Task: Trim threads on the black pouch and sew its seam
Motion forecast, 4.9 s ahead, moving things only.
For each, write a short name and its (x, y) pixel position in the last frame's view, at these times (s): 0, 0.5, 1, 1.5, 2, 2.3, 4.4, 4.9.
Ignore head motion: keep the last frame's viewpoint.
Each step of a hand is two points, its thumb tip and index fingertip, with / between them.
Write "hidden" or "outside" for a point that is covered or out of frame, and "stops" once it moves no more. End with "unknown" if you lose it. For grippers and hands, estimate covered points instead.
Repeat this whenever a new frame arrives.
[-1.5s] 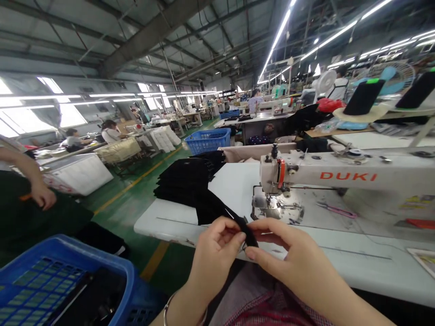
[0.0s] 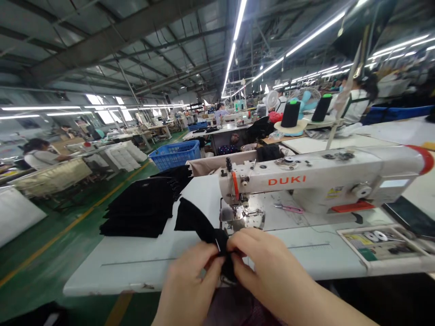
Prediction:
black pouch: (203, 228) (185, 221) (186, 236) (225, 238) (221, 240) (222, 238) hidden hidden
pink thread snips: (290, 208) (290, 208) (282, 210) (254, 241) hidden hidden hidden hidden
right hand: (240, 256)/(229, 258) (246, 245)/(244, 248) (286, 214)/(287, 216) (260, 239)/(266, 255) (249, 240)/(260, 248) (250, 239)/(259, 246) unknown

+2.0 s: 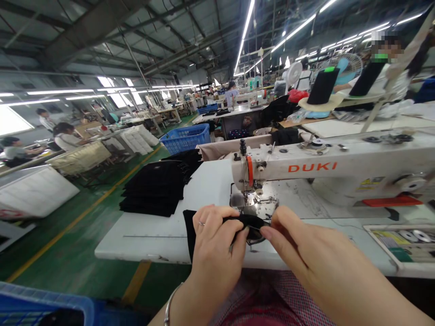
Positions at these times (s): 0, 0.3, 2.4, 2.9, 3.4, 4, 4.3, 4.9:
black pouch: (235, 226) (235, 224) hidden hidden (252, 219) (269, 261) (271, 262) (271, 268)
pink thread snips: hidden hidden hidden hidden (290, 242) (280, 236) (274, 234) (287, 238)

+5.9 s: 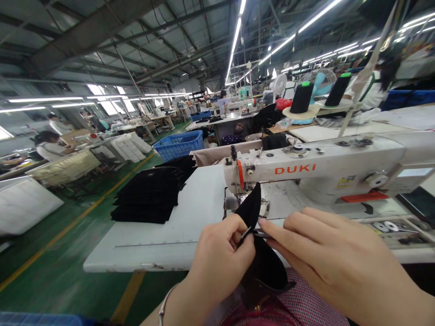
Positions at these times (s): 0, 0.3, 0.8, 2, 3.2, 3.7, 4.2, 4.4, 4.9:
black pouch: (262, 261) (265, 261) (264, 259) (266, 270) (272, 270) (276, 271) (269, 256) stops
pink thread snips: (262, 234) (265, 232) (294, 225) (278, 240) (289, 255) (302, 244) (279, 244) (276, 242) (273, 241)
left hand: (247, 237)/(244, 247) (252, 237)/(249, 247) (252, 241)/(249, 252) (251, 240)/(250, 242) (255, 242)/(258, 240) (259, 257)/(259, 257) (258, 238)/(253, 247) (261, 242)/(256, 252) (262, 242)/(255, 251)
right hand: (281, 241)/(264, 226) (285, 241)/(268, 228) (277, 243)/(276, 228) (287, 255)/(278, 232) (282, 248)/(280, 258) (280, 244)/(290, 257) (286, 245)/(292, 273) (285, 242)/(289, 266) (278, 239)/(285, 261)

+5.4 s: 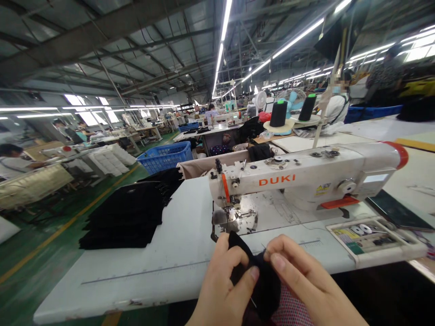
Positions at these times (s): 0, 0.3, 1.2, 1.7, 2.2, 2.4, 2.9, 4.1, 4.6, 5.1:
black pouch: (262, 279) (261, 289) (256, 293) (257, 295) (258, 299) (263, 295) (250, 300) (255, 296) (257, 299) (247, 299)
pink thread snips: (269, 265) (275, 268) (263, 266) (256, 264) (279, 283) (286, 257) (254, 269) (258, 265) (278, 259) (264, 262)
left hand: (252, 268)/(246, 276) (245, 267)/(243, 279) (244, 267)/(241, 277) (246, 276)/(244, 283) (251, 279)/(246, 283) (243, 274)/(239, 289) (240, 270)/(236, 284) (244, 280)/(239, 293) (234, 268)/(236, 285) (237, 267)/(235, 285)
right hand: (269, 255)/(270, 270) (263, 271)/(260, 268) unknown

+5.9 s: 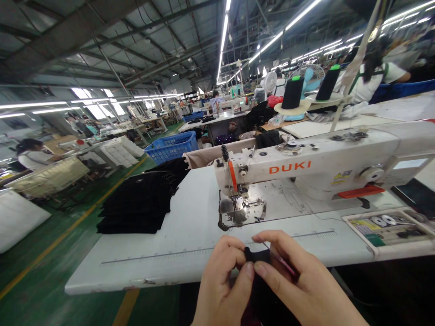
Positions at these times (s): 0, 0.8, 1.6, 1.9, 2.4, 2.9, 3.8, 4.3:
black pouch: (261, 290) (259, 290) (256, 290) (257, 289) (268, 287) (263, 285) (206, 208) (212, 197)
pink thread snips: (280, 259) (262, 263) (258, 261) (255, 258) (285, 238) (287, 244) (274, 217) (291, 198)
left hand: (247, 263)/(246, 281) (245, 259)/(242, 281) (242, 260)/(239, 284) (244, 263)/(242, 286) (243, 267)/(240, 287) (245, 260)/(255, 262) (236, 241)/(233, 217) (233, 219)/(238, 216)
right hand: (261, 260)/(258, 257) (273, 262)/(267, 277) (271, 259)/(265, 279) (263, 257)/(265, 276) (264, 239)/(271, 255) (264, 260)/(261, 246) (269, 222)/(271, 216) (248, 214)/(239, 212)

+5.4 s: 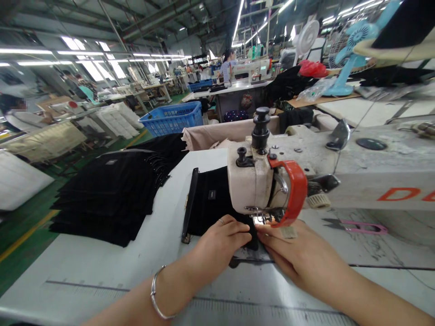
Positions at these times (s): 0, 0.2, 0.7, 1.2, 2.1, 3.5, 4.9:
left hand: (243, 239)/(256, 239) (242, 236)/(255, 240) (243, 239)/(256, 242) (243, 238)/(258, 242) (226, 233)/(242, 221) (196, 210)/(193, 205) (192, 225)/(193, 211)
right hand: (272, 246)/(260, 242) (272, 247)/(257, 240) (270, 250)/(257, 243) (270, 251)/(257, 243) (270, 254)/(264, 253) (209, 226)/(210, 232) (275, 255)/(260, 255)

